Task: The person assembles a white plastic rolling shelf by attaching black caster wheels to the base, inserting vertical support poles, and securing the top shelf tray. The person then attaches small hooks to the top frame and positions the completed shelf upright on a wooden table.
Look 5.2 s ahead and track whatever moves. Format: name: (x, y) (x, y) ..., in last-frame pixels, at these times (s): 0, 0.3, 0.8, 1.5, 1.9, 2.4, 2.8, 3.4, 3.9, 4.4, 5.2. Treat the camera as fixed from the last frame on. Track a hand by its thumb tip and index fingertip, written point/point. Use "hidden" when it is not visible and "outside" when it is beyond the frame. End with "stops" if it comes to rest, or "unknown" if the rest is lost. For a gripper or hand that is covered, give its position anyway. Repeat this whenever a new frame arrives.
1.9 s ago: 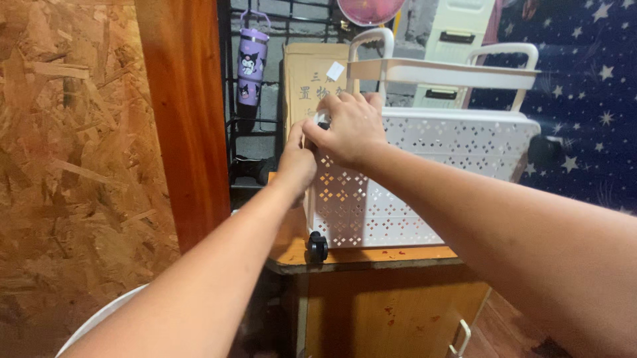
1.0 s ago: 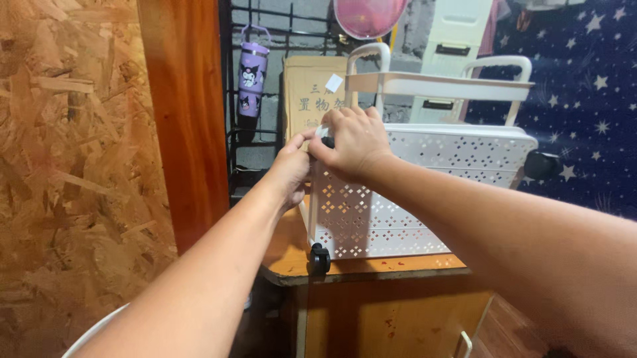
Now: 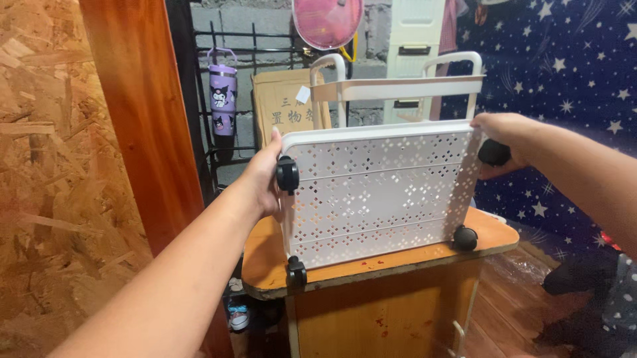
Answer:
white wheeled base tray with poles: (378, 194) (379, 192) (384, 204) (384, 210) (379, 220) (385, 211) (367, 206) (320, 206) (306, 185) (294, 198) (292, 202)
left hand: (278, 132)/(307, 154) (274, 129)/(292, 137) (267, 143)/(286, 151) (274, 185)/(284, 193) (279, 202)/(288, 196) (281, 189)/(292, 180) (246, 163)/(257, 165) (272, 141)/(214, 127) (308, 138)/(263, 127) (271, 163)/(248, 153) (252, 140)/(250, 141)
right hand: (476, 126)/(478, 141) (492, 126)/(493, 154) (508, 145)/(502, 160) (503, 185)/(524, 189) (497, 193)/(504, 195) (504, 180)/(508, 199) (486, 191)/(493, 200) (381, 181)/(385, 195) (332, 181)/(346, 185) (318, 223)/(336, 203) (383, 235)/(381, 219)

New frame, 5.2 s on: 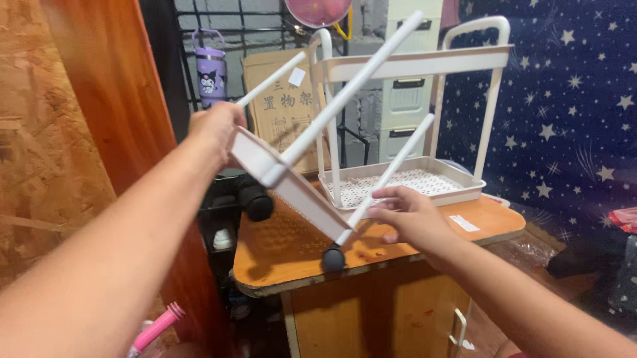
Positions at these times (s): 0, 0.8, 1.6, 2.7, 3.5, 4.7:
white wheeled base tray with poles: (284, 184) (256, 218) (250, 224) (254, 261) (274, 246) (277, 257)
white two-tier shelf section with handles: (408, 124) (408, 124) (408, 124) (408, 124) (408, 124) (458, 137)
bunch of small white hooks: hidden (388, 205) (387, 206) (379, 212) (397, 190) (397, 190)
left hand: (239, 122)/(238, 123) (194, 182)/(212, 164) (210, 162)/(216, 165) (198, 219)/(202, 209) (213, 224)/(214, 214) (213, 261)/(219, 243)
right hand: (373, 212)/(372, 196) (390, 221)/(390, 196) (389, 214)/(389, 206) (370, 200)/(374, 202) (340, 207)/(331, 209) (563, 152)/(564, 164)

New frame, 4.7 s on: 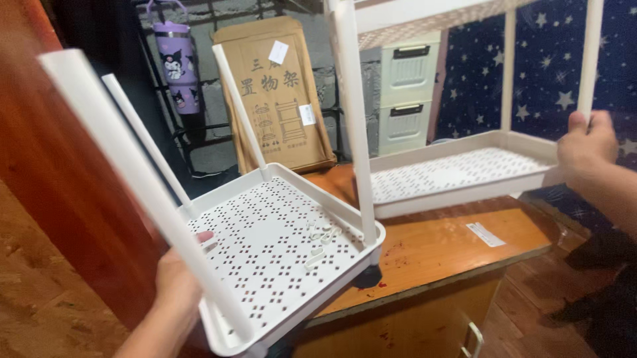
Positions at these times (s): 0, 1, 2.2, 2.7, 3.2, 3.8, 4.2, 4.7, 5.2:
white wheeled base tray with poles: (274, 244) (352, 194) (366, 178) (364, 182) (362, 187) (361, 199) (363, 200) (384, 201) (385, 205)
white two-tier shelf section with handles: (463, 104) outside outside outside outside (356, 14) (355, 17) (396, 6) (394, 5)
left hand: (206, 252)/(211, 233) (290, 196)/(272, 201) (244, 103)/(199, 87) (253, 41)/(245, 54) (222, 8)/(241, 29) (231, 38)/(253, 71) (234, 40)/(255, 67) (272, 33)/(293, 57) (268, 87)/(251, 72)
right hand: (578, 115)/(578, 129) outside outside outside outside outside outside (329, 47)/(342, 6) outside/(355, 7)

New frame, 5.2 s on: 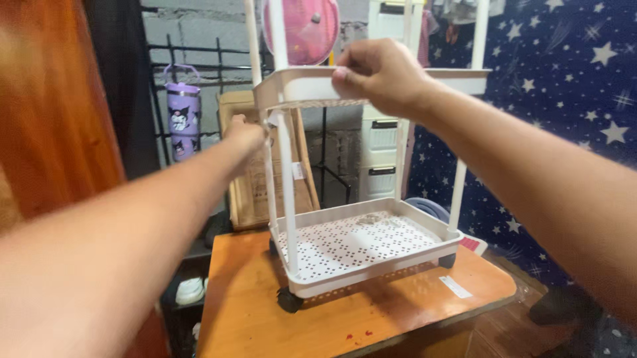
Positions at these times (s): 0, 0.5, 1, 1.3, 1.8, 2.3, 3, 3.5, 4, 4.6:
white two-tier shelf section with handles: (368, 84) (368, 91) (365, 79) (360, 71) (362, 72) (361, 81) (359, 83) (347, 87) (351, 80) (352, 84)
left hand: (262, 133)/(248, 120) (270, 110)/(275, 111) (268, 114)/(268, 107) (263, 117)/(267, 106) (263, 114)/(269, 105) (263, 114)/(269, 106) (259, 119)/(250, 78) (275, 121)/(259, 79) (283, 121)/(268, 71) (297, 119)/(297, 111)
right hand: (335, 75)/(339, 82) (330, 85)/(334, 90) (344, 65)/(346, 71) (345, 47)/(347, 58) (352, 52)/(356, 61) (349, 72)/(350, 76) (353, 78)/(357, 84) (375, 70)/(394, 60) (274, 58)/(291, 68) (280, 81)/(305, 84)

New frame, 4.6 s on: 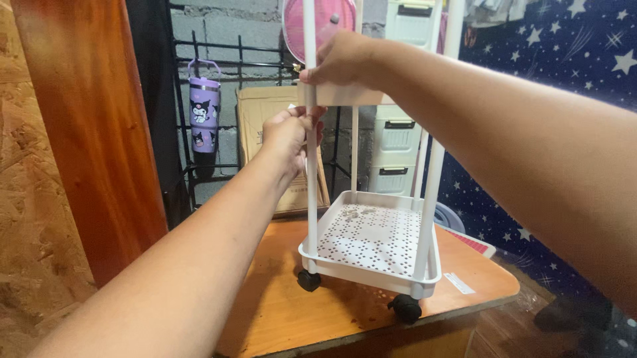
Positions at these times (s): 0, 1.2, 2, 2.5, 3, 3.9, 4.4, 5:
white wheeled base tray with poles: (370, 239) (372, 238) (369, 238) (347, 236) stops
white two-tier shelf section with handles: (373, 85) (374, 84) (382, 85) (351, 93) (338, 89) (327, 90) (326, 92) (333, 93)
left hand: (317, 117)/(317, 109) (318, 119)/(318, 110) (311, 111)/(310, 107) (284, 122)/(283, 118) (332, 114)/(340, 119) (334, 109)/(343, 111) (331, 110)/(340, 114) (326, 113)/(337, 116)
right hand: (303, 79)/(327, 83) (303, 70)/(324, 72) (300, 83)/(322, 84) (416, 28)/(415, 45) (362, 84)/(360, 78) (350, 80)/(347, 76) (346, 85)/(345, 75) (348, 86)/(341, 82)

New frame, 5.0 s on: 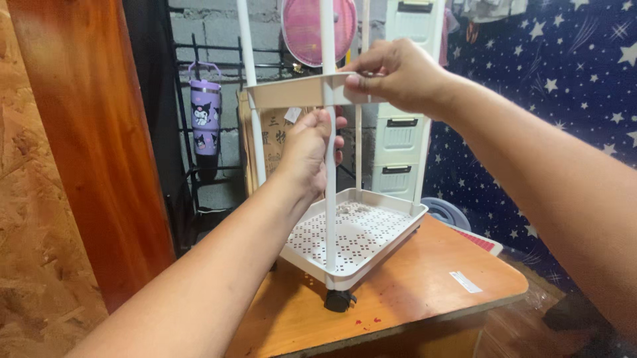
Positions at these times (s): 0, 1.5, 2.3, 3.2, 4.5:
white two-tier shelf section with handles: (333, 89) (346, 90) (356, 93) (360, 91) (352, 78)
left hand: (327, 111)/(338, 114) (318, 110)/(330, 112) (317, 111)/(329, 122) (317, 117)/(308, 113) (315, 106)/(324, 106)
right hand: (348, 83)/(342, 79) (331, 105)/(325, 79) (324, 117)/(320, 87) (320, 126)/(330, 80) (325, 90)/(320, 70)

